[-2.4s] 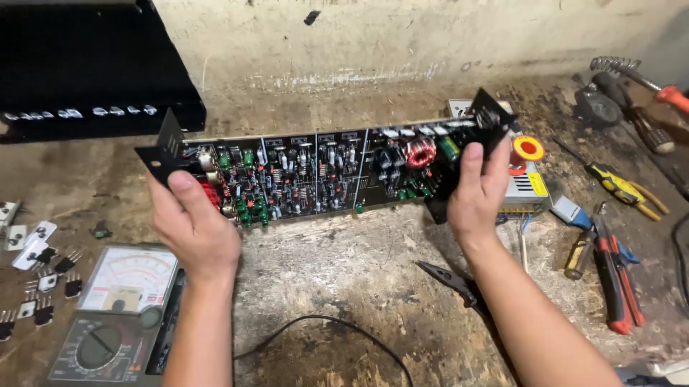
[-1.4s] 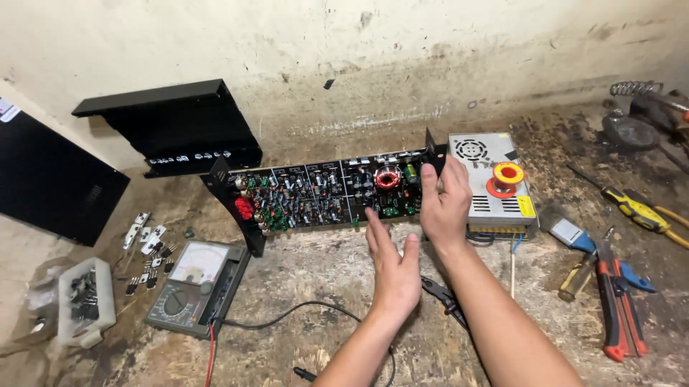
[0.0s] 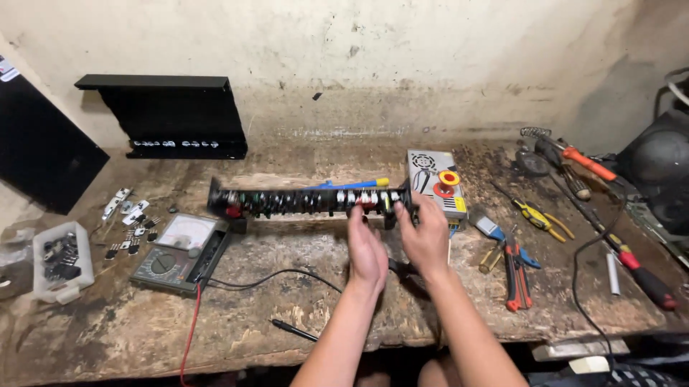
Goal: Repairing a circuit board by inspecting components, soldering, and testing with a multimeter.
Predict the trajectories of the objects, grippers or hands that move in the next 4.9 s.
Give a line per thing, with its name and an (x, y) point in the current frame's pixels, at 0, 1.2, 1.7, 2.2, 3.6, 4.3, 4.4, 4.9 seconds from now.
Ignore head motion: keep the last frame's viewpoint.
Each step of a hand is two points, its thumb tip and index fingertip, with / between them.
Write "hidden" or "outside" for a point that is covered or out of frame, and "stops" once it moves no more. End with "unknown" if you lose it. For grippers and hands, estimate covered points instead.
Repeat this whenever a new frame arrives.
amplifier circuit board with black end plates: (312, 202) (302, 276) (301, 273) (297, 273) stops
orange and black utility knife: (516, 271) (508, 247) (454, 248) (387, 249) (396, 256) (392, 254) stops
left hand: (354, 204)/(357, 199) (322, 294)/(338, 275) (324, 290)/(341, 269) (325, 289)/(342, 265) (325, 289)/(343, 267) (324, 287)/(341, 264) stops
right hand: (399, 204)/(404, 200) (508, 266)/(521, 238) (367, 255)/(356, 247) (356, 260)/(345, 250) (357, 263)/(348, 248) (351, 263)/(346, 249) (351, 263)/(345, 250) (355, 267)/(341, 250)

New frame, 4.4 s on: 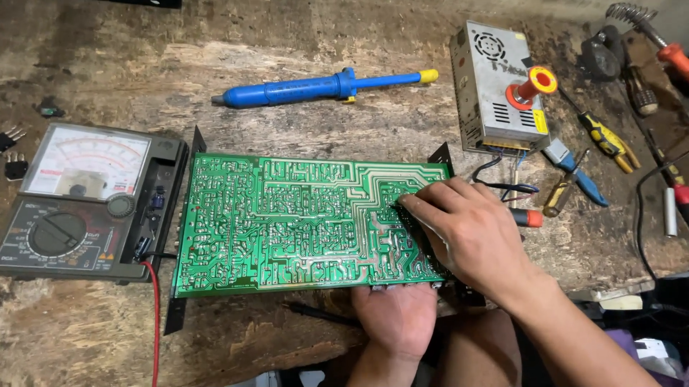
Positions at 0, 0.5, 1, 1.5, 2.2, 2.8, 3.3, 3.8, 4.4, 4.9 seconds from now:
orange and black utility knife: (492, 214) (490, 213) (493, 214) (493, 214) (495, 206) (492, 212) (491, 214) (489, 210) (504, 241) (501, 242)

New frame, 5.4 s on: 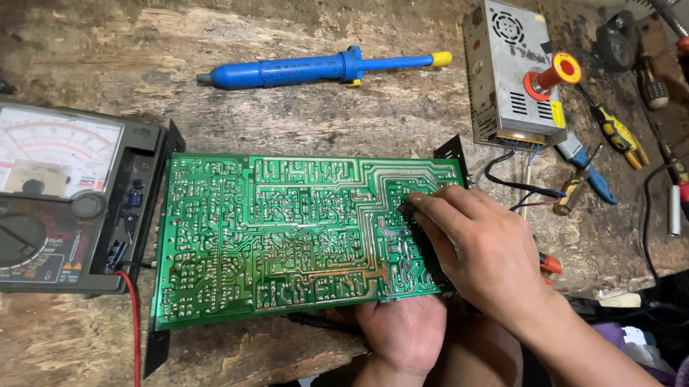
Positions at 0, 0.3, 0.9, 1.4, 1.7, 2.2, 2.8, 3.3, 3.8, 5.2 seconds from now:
amplifier circuit board with black end plates: (312, 234) (311, 238) (325, 241) (334, 240) (369, 226) (372, 49) (373, 27) stops
orange and black utility knife: (517, 247) (517, 249) (585, 208) (580, 205) stops
left hand: (375, 263)/(397, 218) (375, 265)/(399, 217) (372, 268)/(386, 225) (379, 265)/(393, 240) (395, 236)/(425, 212) outside (192, 26)/outside (201, 34)/outside stops
right hand: (417, 220)/(412, 194) (415, 224)/(409, 197) (573, 196)/(591, 180) (519, 311)/(542, 273) (528, 314)/(584, 256) (569, 54)/(550, 22) (536, 43)/(524, 76) (542, 48)/(513, 48) (539, 49)/(514, 57) (534, 49)/(524, 77)

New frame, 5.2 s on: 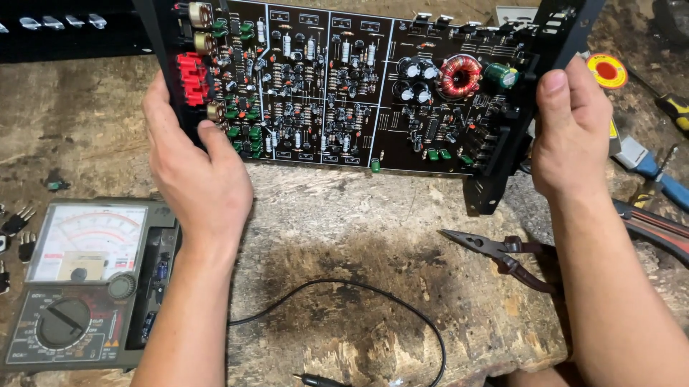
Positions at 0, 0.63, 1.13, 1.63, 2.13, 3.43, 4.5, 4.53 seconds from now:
amplifier circuit board with black end plates: (353, 90) (349, 99) (365, 231) (374, 309) (372, 315) stops
orange-handled soldering iron: outside outside outside outside hidden outside (618, 298) (615, 300)
orange and yellow solder spool: (603, 73) (603, 73) (603, 73) (603, 73) (603, 73) (623, 244) (395, 290) (399, 292)
left hand: (202, 130)/(171, 77) (130, 99)/(152, 97) outside/(58, 320) outside outside outside (415, 333)/(425, 275) (415, 332)/(426, 276)
right hand: (552, 74)/(548, 102) (544, 91)/(549, 81) (612, 288)/(675, 252) outside/(590, 386) outside outside (622, 360)/(642, 330) (621, 356)/(649, 319)

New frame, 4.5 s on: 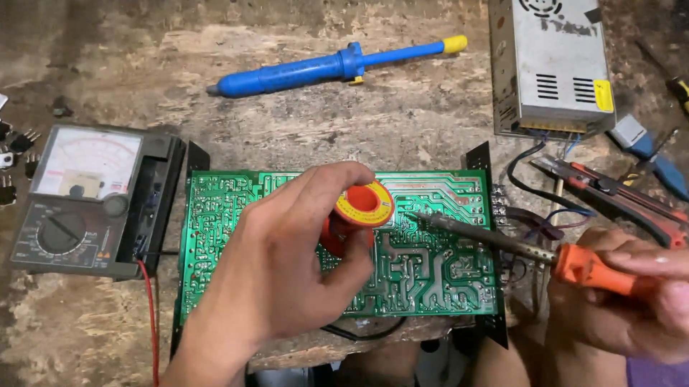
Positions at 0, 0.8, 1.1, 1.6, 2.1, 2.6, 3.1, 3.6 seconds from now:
orange-handled soldering iron: (573, 263) (560, 265) (560, 264) (567, 266) (559, 267) (570, 271) stops
orange and yellow solder spool: (356, 215) (366, 217) (369, 219) (368, 221) (373, 221) (375, 221) (380, 223) (381, 224)
left hand: (356, 235)/(368, 184) (365, 238)/(380, 187) (368, 239)/(381, 192) (377, 239)/(382, 189) (373, 243)/(386, 194) (379, 242)/(387, 192) (383, 242)/(393, 194) (382, 241)/(394, 196)
right hand: (570, 314)/(600, 280) (650, 285)/(614, 267) (648, 288)/(608, 267) (575, 282)/(614, 265) (649, 289)/(610, 270) (660, 294)/(622, 274) stops

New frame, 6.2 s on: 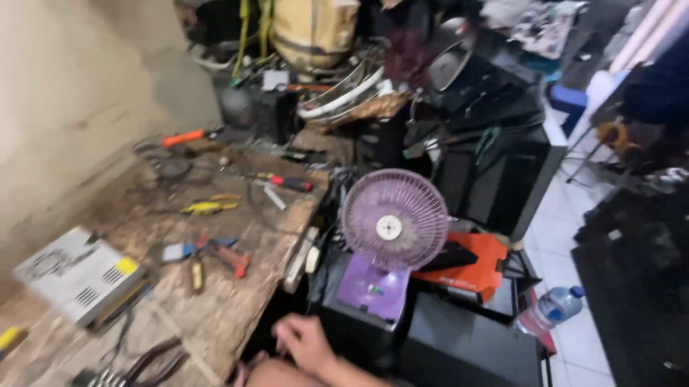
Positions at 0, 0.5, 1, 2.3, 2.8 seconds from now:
off-white power cord with plug: (199, 360) (273, 370) (349, 380) (415, 357) outside

